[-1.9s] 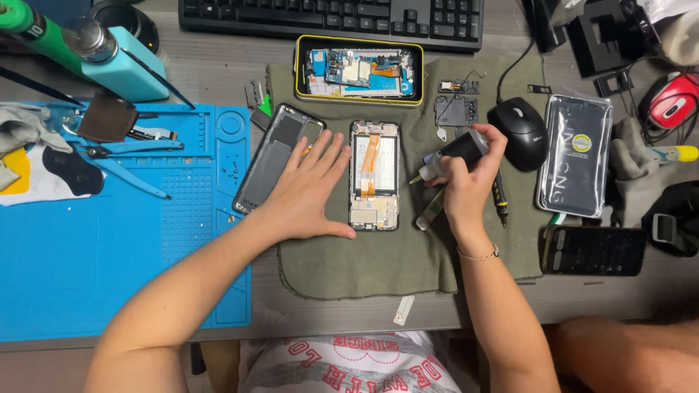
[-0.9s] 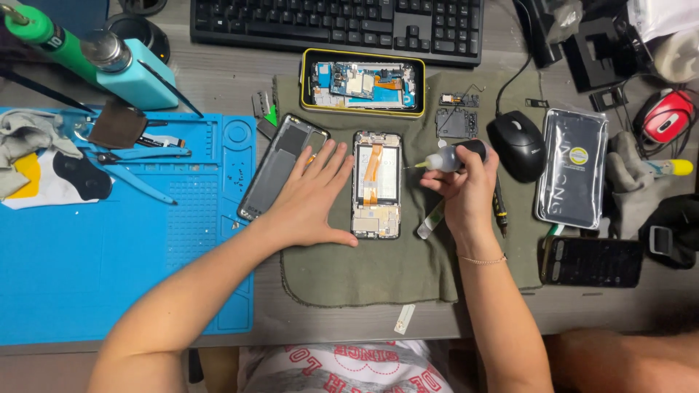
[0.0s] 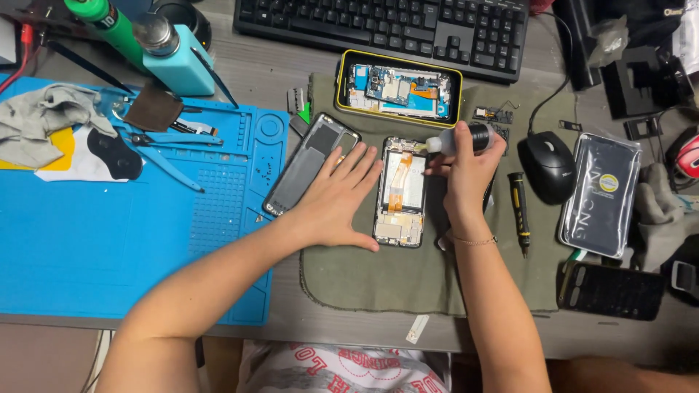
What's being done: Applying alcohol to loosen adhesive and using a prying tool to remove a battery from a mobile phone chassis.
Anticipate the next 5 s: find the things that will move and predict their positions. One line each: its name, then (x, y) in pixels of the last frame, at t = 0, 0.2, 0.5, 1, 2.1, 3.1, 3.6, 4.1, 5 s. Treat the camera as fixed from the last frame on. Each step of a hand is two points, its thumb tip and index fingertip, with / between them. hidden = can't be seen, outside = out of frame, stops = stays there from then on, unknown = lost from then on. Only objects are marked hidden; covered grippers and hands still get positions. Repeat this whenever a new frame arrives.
small squeeze bottle with black label and yellow needle tip: (461, 140) (461, 139) (462, 140) (455, 137) (452, 138) (446, 144) (443, 147) (441, 151) (435, 161)
right hand: (461, 123)/(479, 130) (460, 122)/(480, 131) (458, 122)/(480, 132) (447, 120)/(478, 125) (442, 122)/(480, 123) (420, 134)/(477, 120) (416, 138)/(472, 123) (417, 140)/(472, 125) (412, 155)/(464, 135)

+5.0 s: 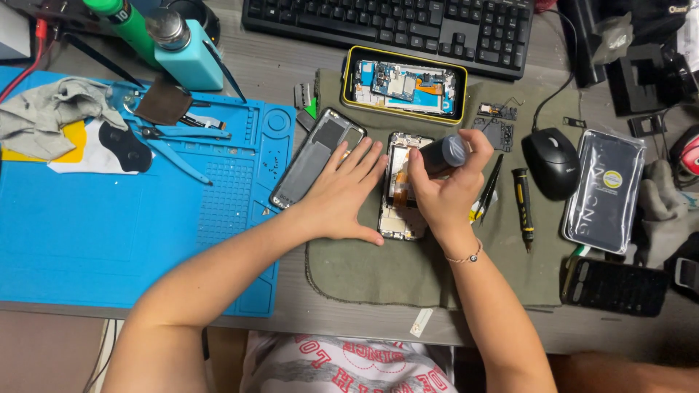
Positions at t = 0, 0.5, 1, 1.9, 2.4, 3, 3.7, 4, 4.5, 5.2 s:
small squeeze bottle with black label and yellow needle tip: (440, 155) (439, 164) (438, 165) (449, 152) (362, 91) (267, 40) (235, 32) (235, 32) (276, 22) (494, 157)
left hand: (384, 249)/(386, 159) (384, 249)/(386, 158) (384, 249)/(386, 159) (415, 190)/(413, 130) (375, 105)/(358, 79) (276, 34)/(254, 22) (282, 35)/(216, 31) (284, 38)/(214, 35) (298, 33)/(264, 22) (406, 229)/(394, 148)
right hand: (417, 149)/(469, 130) (416, 158)/(465, 139) (416, 160)/(463, 141) (479, 134)/(424, 156) (469, 147)/(414, 153) (469, 151)/(426, 147) (431, 166)/(401, 168) (409, 172)/(392, 174) (511, 130)/(487, 136) (514, 151)/(507, 152)

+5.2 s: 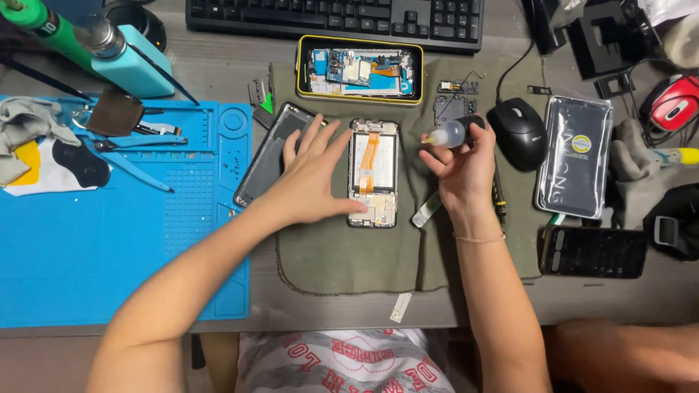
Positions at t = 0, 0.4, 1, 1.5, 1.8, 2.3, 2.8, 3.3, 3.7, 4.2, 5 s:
left hand: (369, 215)/(350, 135) (356, 235)/(343, 153) stops
right hand: (474, 124)/(469, 127) (463, 124)/(495, 115) (452, 125)/(486, 110) (451, 125)/(487, 109) (450, 126)/(487, 107) (449, 127)/(487, 106) (449, 128)/(487, 105) (447, 131)/(483, 107) (444, 133)/(479, 106) (442, 139)/(477, 107) (447, 130)/(484, 106)

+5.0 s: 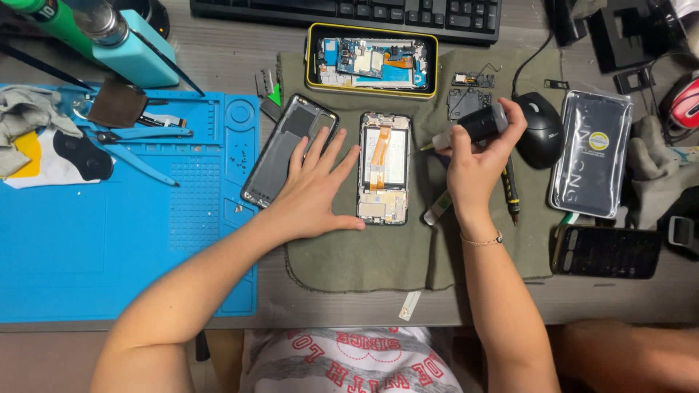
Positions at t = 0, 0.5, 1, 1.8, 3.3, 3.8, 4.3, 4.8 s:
small squeeze bottle with black label and yellow needle tip: (473, 127) (478, 125) (391, 142) (210, 36) (214, 38) (247, 24) (450, 137) (491, 121)
left hand: (366, 231)/(358, 151) (372, 218)/(363, 148) (398, 151)/(394, 116) (233, 44)/(181, 18) (273, 59)/(196, 45) (274, 31)/(240, 19) (434, 158)/(428, 99) (379, 201)/(375, 128)
right hand: (465, 126)/(505, 102) (490, 116)/(497, 115) (446, 141)/(382, 171) (436, 146)/(396, 161) (441, 138)/(431, 137) (456, 129)/(445, 131) (478, 131)/(441, 138) (495, 115)/(537, 103)

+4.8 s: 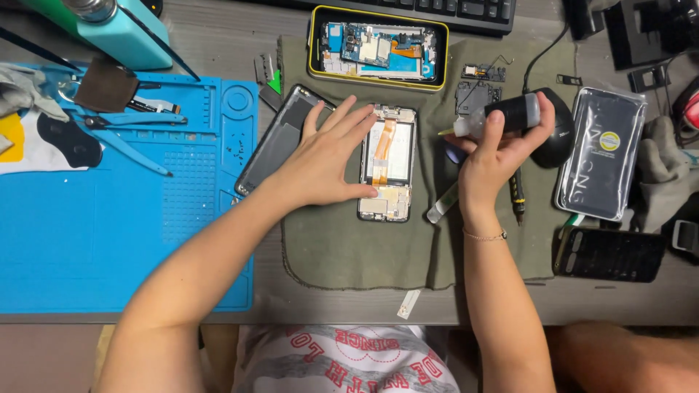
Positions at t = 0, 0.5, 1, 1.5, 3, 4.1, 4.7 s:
small squeeze bottle with black label and yellow needle tip: (498, 118) (477, 119) (476, 118) (477, 118) (489, 126) (196, 8) (202, 15)
left hand: (378, 198)/(376, 121) (372, 203)/(367, 116) (371, 202)/(366, 115) (372, 203)/(366, 116) (384, 196)/(382, 115) (225, 10)/outside (288, 47)/(206, 23)
right hand: (502, 112)/(547, 100) (475, 117)/(525, 93) (476, 118)/(526, 95) (469, 119)/(523, 95) (507, 119)/(509, 119) (367, 176)/(356, 176) (462, 143)/(465, 135)

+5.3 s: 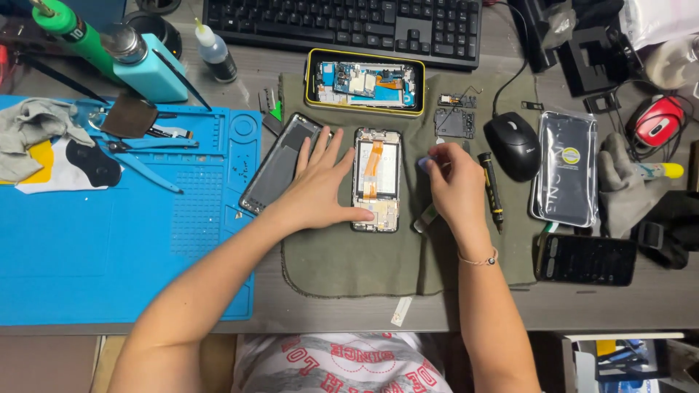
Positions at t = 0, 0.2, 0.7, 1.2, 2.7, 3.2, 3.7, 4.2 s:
left hand: (377, 222)/(351, 154) (375, 230)/(351, 154) (370, 196)/(355, 152) (361, 176)/(358, 146) (350, 177)/(355, 154) stops
right hand: (430, 165)/(432, 155) (430, 167)/(419, 156) (409, 184)/(402, 158) (413, 186)/(401, 156) (419, 151)/(418, 165) (418, 150)/(417, 161) (458, 151)/(464, 144) (495, 179)/(496, 152)

